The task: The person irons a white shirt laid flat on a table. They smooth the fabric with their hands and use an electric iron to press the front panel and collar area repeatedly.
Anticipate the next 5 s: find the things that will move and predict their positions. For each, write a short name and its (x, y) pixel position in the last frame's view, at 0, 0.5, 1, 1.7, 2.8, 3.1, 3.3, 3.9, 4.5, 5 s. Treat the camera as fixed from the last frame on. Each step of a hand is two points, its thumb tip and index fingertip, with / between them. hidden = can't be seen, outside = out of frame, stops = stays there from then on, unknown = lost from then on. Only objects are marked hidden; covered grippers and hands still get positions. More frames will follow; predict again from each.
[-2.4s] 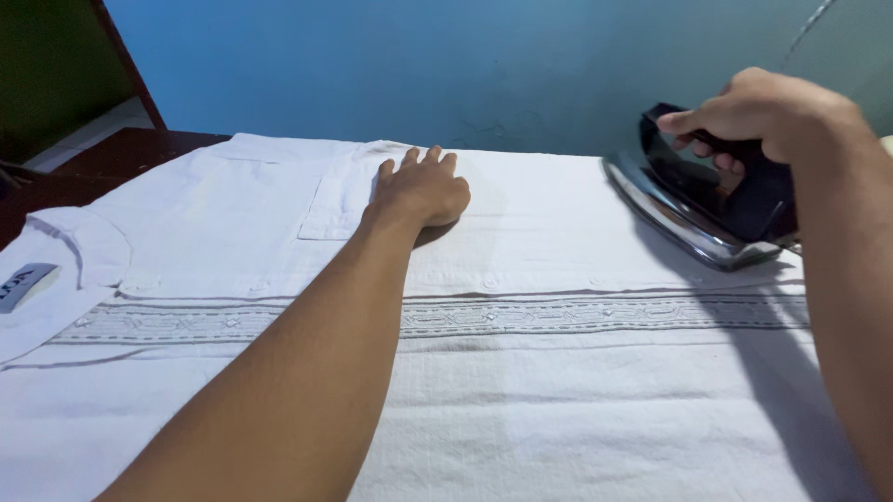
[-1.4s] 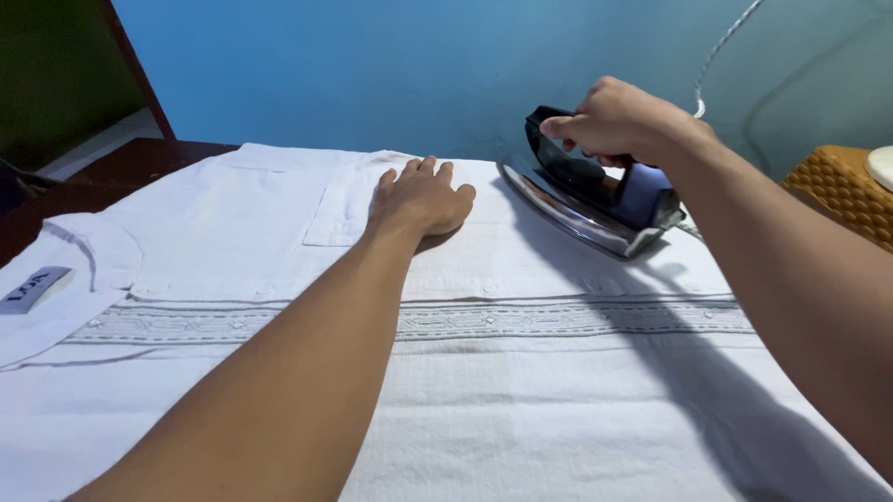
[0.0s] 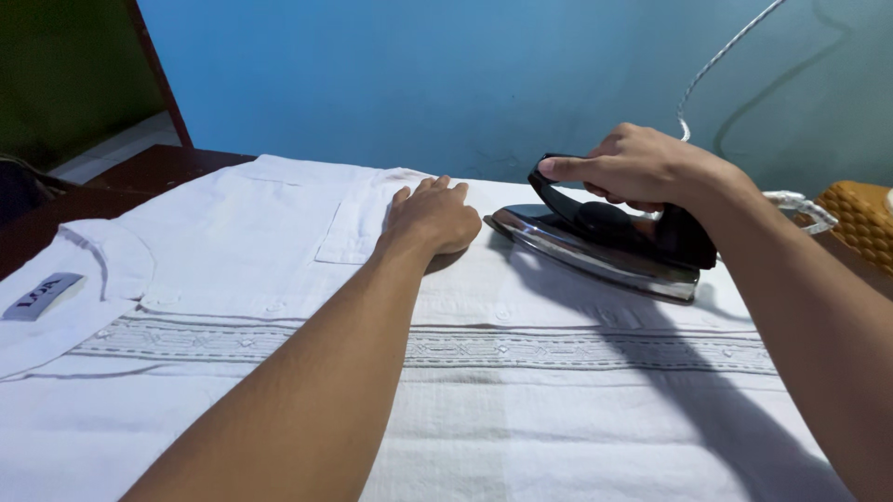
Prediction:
black and chrome electric iron: (608, 234) (595, 212) (607, 237) (623, 221) (690, 237) (693, 236) (688, 225) (683, 227) (673, 237) (644, 225)
right hand: (546, 167)/(620, 199) (539, 143)/(602, 176) (548, 166)/(627, 201) (565, 150)/(636, 190) (635, 161)/(698, 200) (638, 165)/(699, 204) (643, 157)/(702, 197) (630, 169)/(698, 200) (625, 187)/(685, 212) (588, 164)/(639, 191)

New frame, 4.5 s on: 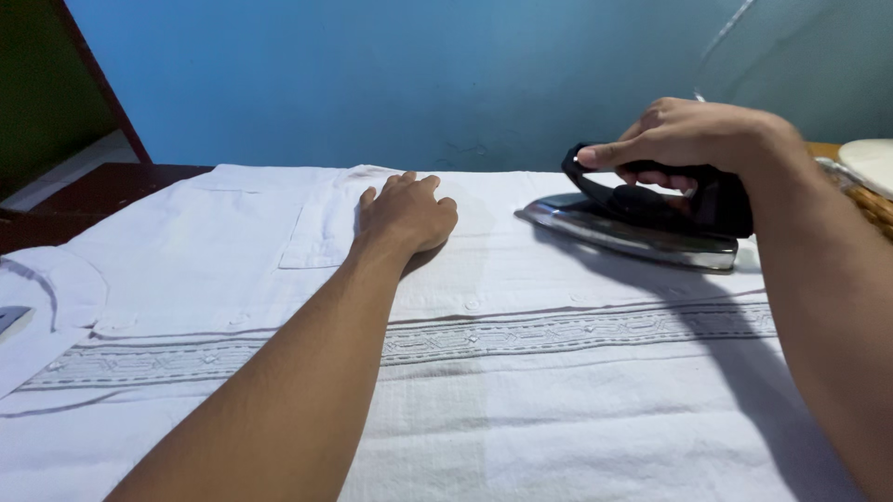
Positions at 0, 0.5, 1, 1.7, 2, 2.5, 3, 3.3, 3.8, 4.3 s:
black and chrome electric iron: (639, 212) (611, 203) (599, 214) (595, 222) (586, 205) (586, 218) (586, 210) (589, 204) (598, 212) (592, 200)
left hand: (440, 206)/(430, 180) (438, 204)/(430, 180) (436, 207)/(431, 180) (439, 205)/(432, 181) (439, 206)/(435, 180) (418, 211)/(434, 181) (413, 205)/(425, 182) stops
right hand: (588, 165)/(648, 185) (550, 145)/(603, 168) (537, 167)/(592, 190) (542, 185)/(584, 196) (521, 148)/(571, 163) (531, 179)/(580, 193) (527, 155)/(573, 181) (528, 146)/(579, 166) (540, 163)/(590, 186) (531, 145)/(582, 174)

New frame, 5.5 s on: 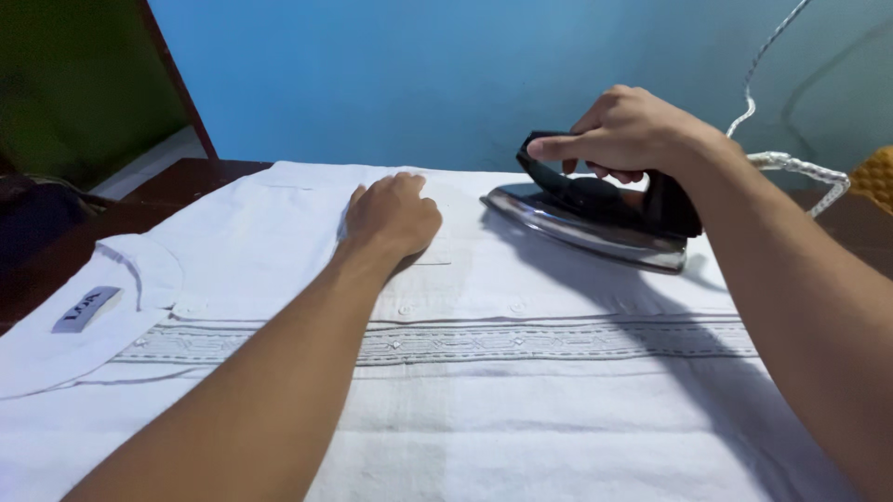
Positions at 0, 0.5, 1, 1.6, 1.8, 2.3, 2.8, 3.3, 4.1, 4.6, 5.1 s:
black and chrome electric iron: (597, 208) (585, 220) (557, 195) (694, 230) (686, 226) (745, 224) (618, 222) (715, 219) (646, 227) (734, 223) (733, 238)
left hand: (420, 206)/(417, 182) (423, 209)/(427, 184) (450, 213)/(437, 188) (469, 217)/(451, 208) (517, 211)/(477, 187) (524, 211)/(481, 186) (523, 204)/(503, 205) (508, 219)/(495, 192) (511, 218)/(499, 198) (502, 223)/(495, 195) (502, 220)/(493, 195)
right hand: (536, 154)/(580, 176) (522, 172)/(570, 187) (495, 137)/(544, 160) (640, 163)/(671, 196) (637, 163)/(671, 192) (708, 158)/(742, 182) (571, 164)/(613, 189) (678, 158)/(712, 187) (595, 171)/(628, 197) (694, 164)/(731, 189) (699, 176)/(740, 206)

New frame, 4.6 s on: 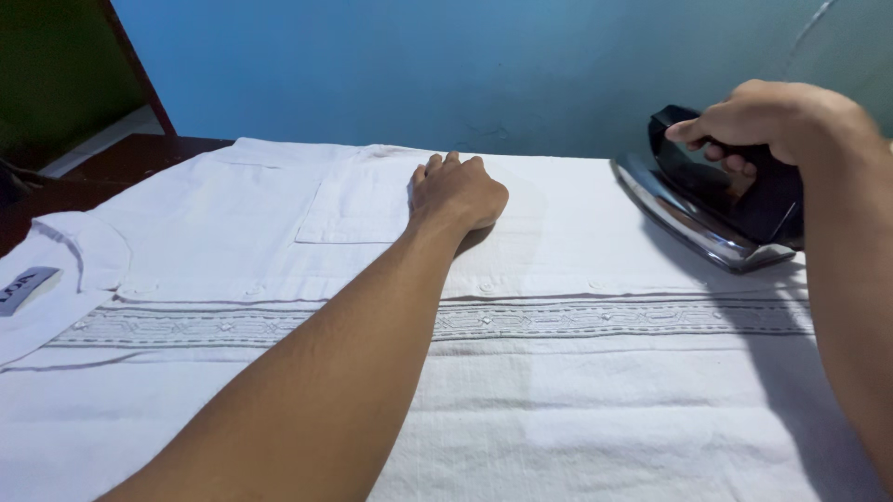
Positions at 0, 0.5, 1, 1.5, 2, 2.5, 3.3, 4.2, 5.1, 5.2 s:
black and chrome electric iron: (713, 195) (711, 209) (686, 193) (696, 194) (695, 192) (697, 198) (762, 220) (637, 211) (548, 197) (546, 197)
left hand: (480, 196)/(473, 168) (480, 193)/(472, 167) (492, 188)/(477, 161) (489, 185)/(477, 159) (490, 186)/(480, 159) (489, 187)/(480, 161) (490, 185)/(483, 168) (397, 190)/(377, 163) (385, 200)/(368, 170) (385, 200)/(367, 168)
right hand: (675, 134)/(711, 160) (679, 147)/(719, 177) (655, 129)/(692, 157) (652, 127)/(695, 158) (654, 130)/(684, 153) (655, 134)/(687, 160) (716, 148)/(758, 179) (579, 148)/(627, 169) (475, 158)/(540, 171) (473, 157)/(540, 173)

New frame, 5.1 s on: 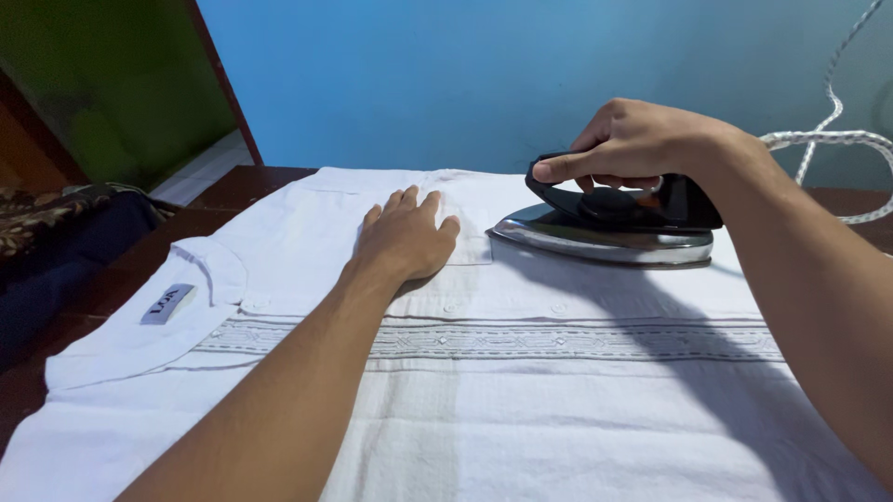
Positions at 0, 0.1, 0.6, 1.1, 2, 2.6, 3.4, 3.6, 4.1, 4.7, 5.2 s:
black and chrome electric iron: (611, 219) (610, 219) (622, 209) (607, 218) (613, 215) (600, 214) (540, 220) (492, 229) (482, 212) (467, 224) (313, 252)
left hand: (450, 221)/(432, 193) (450, 221)/(432, 192) (449, 219)/(432, 191) (447, 218)/(429, 189) (446, 218)/(427, 192) (413, 213)/(412, 187) (359, 227)/(356, 202) (335, 220)/(324, 197) (286, 223)/(269, 205) (198, 242)/(202, 222) (185, 261)/(197, 223)
right hand: (539, 182)/(603, 194) (537, 182)/(602, 196) (545, 147)/(606, 160) (540, 182)/(606, 191) (547, 158)/(613, 182) (546, 169)/(573, 171) (477, 154)/(543, 184) (414, 175)/(467, 186) (407, 157)/(470, 175) (389, 162)/(462, 197) (200, 188)/(305, 211)

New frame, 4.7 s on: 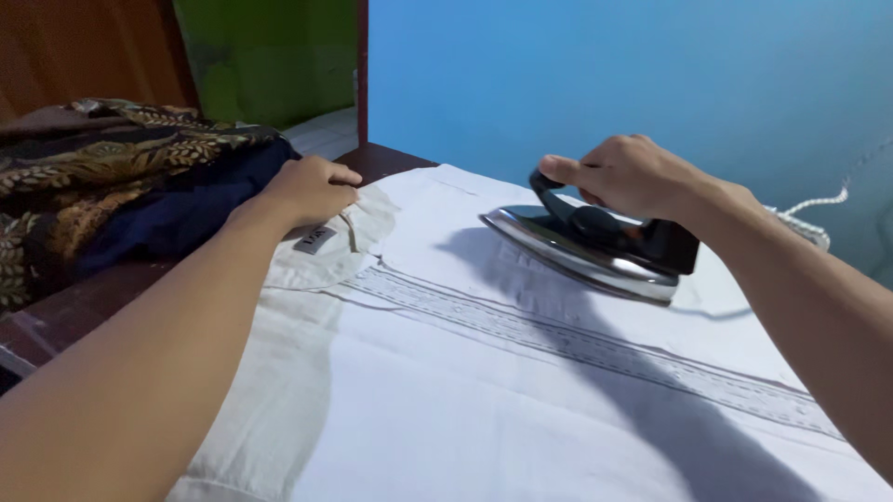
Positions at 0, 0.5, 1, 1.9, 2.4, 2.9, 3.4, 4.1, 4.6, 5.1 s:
black and chrome electric iron: (596, 240) (461, 228) (479, 234) (446, 217) (512, 230) (493, 203) (452, 210) (496, 189) (530, 175) (488, 240)
left hand: (353, 197)/(354, 182) (344, 210)/(355, 182) (342, 200)/(348, 176) (355, 201)/(347, 165) (361, 207)/(367, 148) (385, 223)/(388, 161) (342, 182)/(347, 145) (393, 216)/(376, 166) (379, 211)/(379, 184) (375, 204)/(381, 171)
right hand: (543, 168)/(595, 214) (394, 152)/(463, 192) (409, 162)/(475, 196) (368, 142)/(444, 177) (451, 157)/(503, 192) (446, 133)/(489, 166) (389, 147)/(439, 175) (442, 118)/(476, 149) (493, 84)/(522, 119) (432, 177)/(486, 206)

